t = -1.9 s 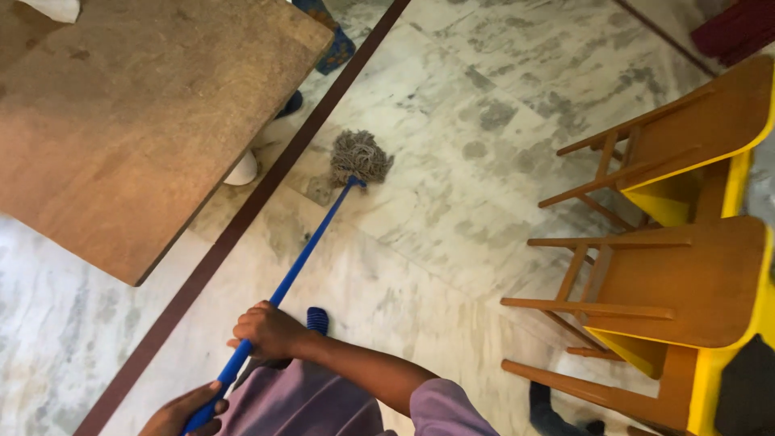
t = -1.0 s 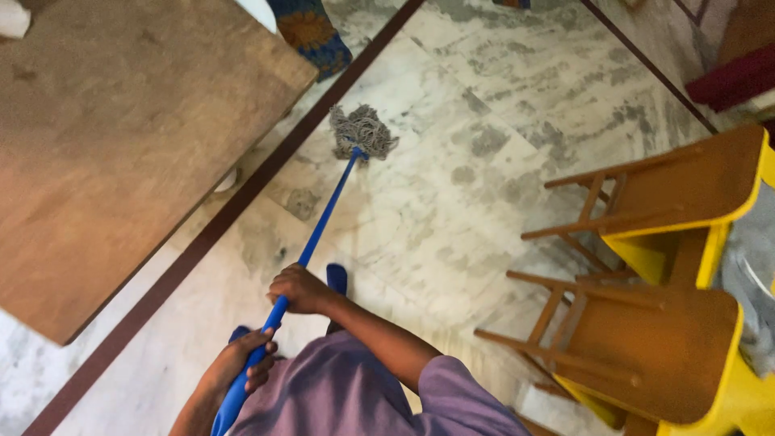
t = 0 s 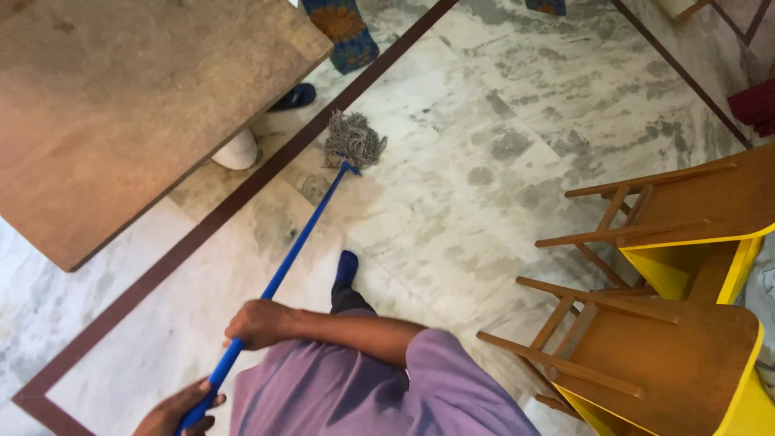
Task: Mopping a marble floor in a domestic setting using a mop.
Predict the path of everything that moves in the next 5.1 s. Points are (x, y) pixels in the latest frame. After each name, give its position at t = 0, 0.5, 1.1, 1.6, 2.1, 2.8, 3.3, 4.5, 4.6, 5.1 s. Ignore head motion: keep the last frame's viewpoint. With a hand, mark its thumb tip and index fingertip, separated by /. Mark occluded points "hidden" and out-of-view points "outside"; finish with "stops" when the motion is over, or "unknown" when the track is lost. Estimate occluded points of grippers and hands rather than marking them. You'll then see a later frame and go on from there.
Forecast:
string mop with blue handle: (295, 248) (324, 191) (354, 215) (318, 238) (381, 146) (406, 109) (420, 24) (432, 26) (429, 33) outside
left hand: (206, 379)/(221, 388) (274, 266)/(284, 276) (280, 315)/(296, 294) (251, 334)/(262, 331) (343, 211)/(350, 208) (372, 177)/(376, 184) (396, 80)/(395, 86) (416, 83)/(417, 92) (405, 100)/(410, 109) (453, 42)/(445, 49)
right hand: (228, 343)/(248, 332) (291, 255)/(294, 252) (309, 270)/(316, 269) (277, 308)/(283, 303) (347, 201)/(351, 199) (368, 155)/(376, 157) (392, 79)/(396, 74) (416, 70)/(420, 67) (414, 74)/(420, 73) (434, 51)/(436, 48)

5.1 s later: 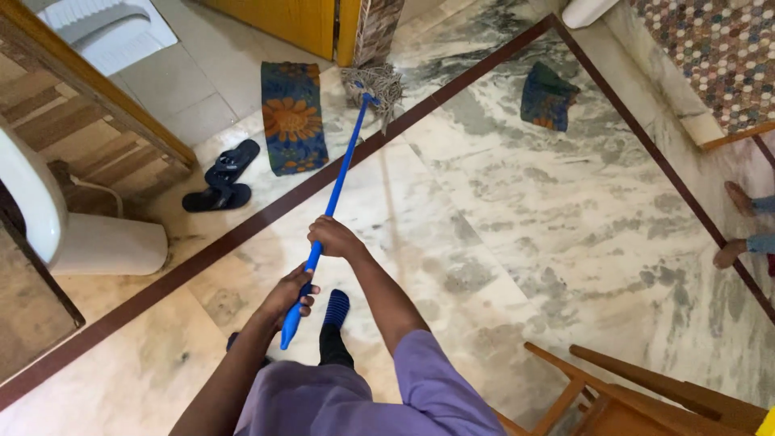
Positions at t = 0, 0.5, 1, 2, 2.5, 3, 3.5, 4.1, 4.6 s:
string mop with blue handle: (337, 191) (323, 273) (384, 228) (327, 293) (400, 245) (364, 276) (412, 218) (424, 152) (447, 105)
left hand: (309, 274)/(312, 265) (226, 399)/(238, 384) (327, 306)/(329, 292) (202, 423)/(210, 391) (342, 324)/(343, 301) (298, 356)/(306, 336) (365, 277)/(364, 260) (376, 185)/(374, 179) (385, 112)/(387, 110)
right hand: (314, 248)/(316, 246) (260, 369)/(260, 364) (335, 279)/(338, 280) (242, 378)/(242, 372) (348, 291)/(349, 290) (308, 310)/(320, 314) (367, 249)/(371, 248) (381, 175)/(382, 172) (398, 119)/(397, 121)

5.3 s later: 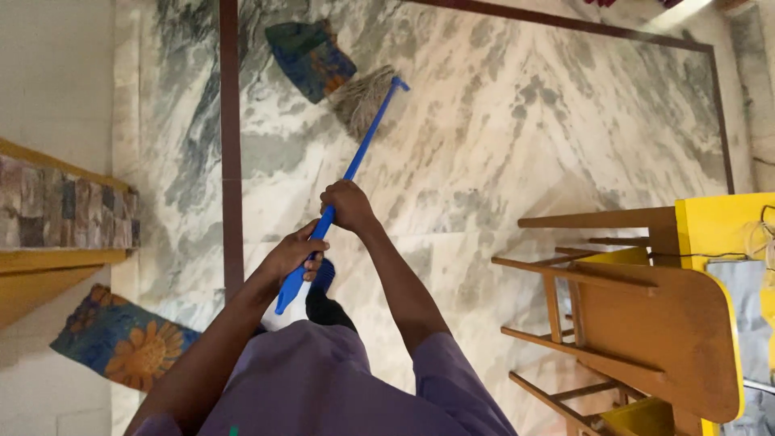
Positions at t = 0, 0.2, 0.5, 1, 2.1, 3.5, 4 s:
string mop with blue handle: (351, 172) (326, 173) (277, 211) (293, 199) (314, 179) (349, 38) (354, 10)
left hand: (323, 248)/(324, 224) (282, 259)/(285, 227) (223, 306)/(233, 286) (253, 281)/(258, 269) (281, 257)/(280, 243) (324, 97)/(323, 111) (341, 69)/(341, 79)
right hand: (324, 213)/(328, 210) (297, 213)/(303, 210) (245, 266)/(253, 263) (263, 249)/(271, 247) (281, 229)/(292, 224) (317, 82)/(333, 79) (328, 66)/(340, 58)

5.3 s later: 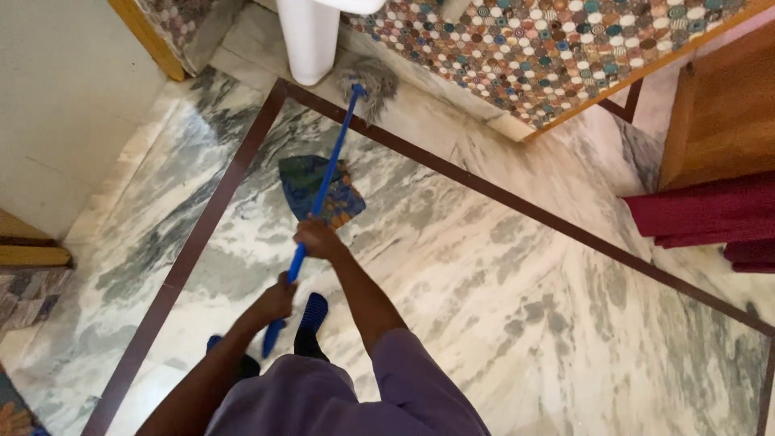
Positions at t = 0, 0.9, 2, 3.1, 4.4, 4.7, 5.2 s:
string mop with blue handle: (323, 191) (406, 247) (366, 249) (342, 255) (431, 146) (418, 144) (347, 175)
left hand: (297, 292)/(291, 279) (362, 294)/(358, 294) (308, 325)/(308, 312) (255, 362)/(260, 340) (392, 197)/(391, 197) (370, 176)/(365, 184) (269, 212)/(269, 222)
right hand: (298, 253)/(304, 251) (378, 269)/(380, 268) (326, 288)/(330, 284) (284, 306)/(296, 309) (388, 183)/(394, 180) (375, 172)/(380, 160) (294, 204)/(306, 209)

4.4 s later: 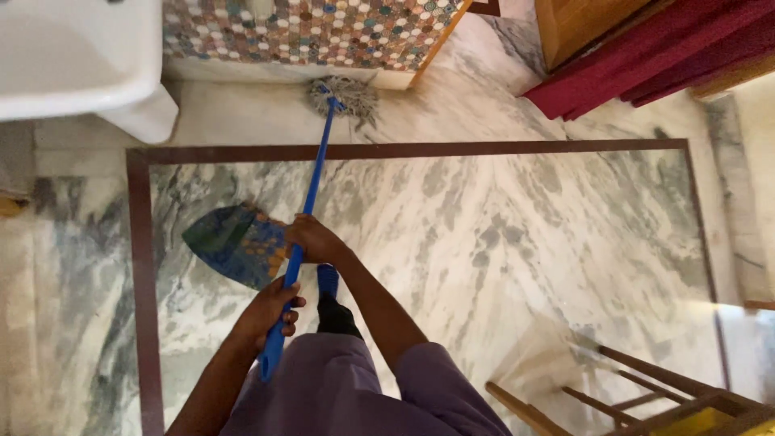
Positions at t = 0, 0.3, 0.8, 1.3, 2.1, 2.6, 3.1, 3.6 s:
string mop with blue handle: (309, 203) (294, 209) (240, 286) (297, 209) (180, 244) (332, 199) (263, 256) (243, 246)
left hand: (295, 288)/(295, 283) (261, 283)/(262, 289) (174, 396)/(185, 392) (267, 290)/(269, 284) (80, 350)/(88, 333) (268, 267)/(273, 256) (135, 383)/(145, 365) (158, 347)/(161, 329)
right hand: (290, 256)/(294, 251) (270, 255)/(268, 242) (205, 343)/(221, 339) (273, 259)/(264, 247) (119, 307)/(134, 301) (292, 241)/(297, 235) (182, 340)/(185, 332) (192, 296)/(207, 284)

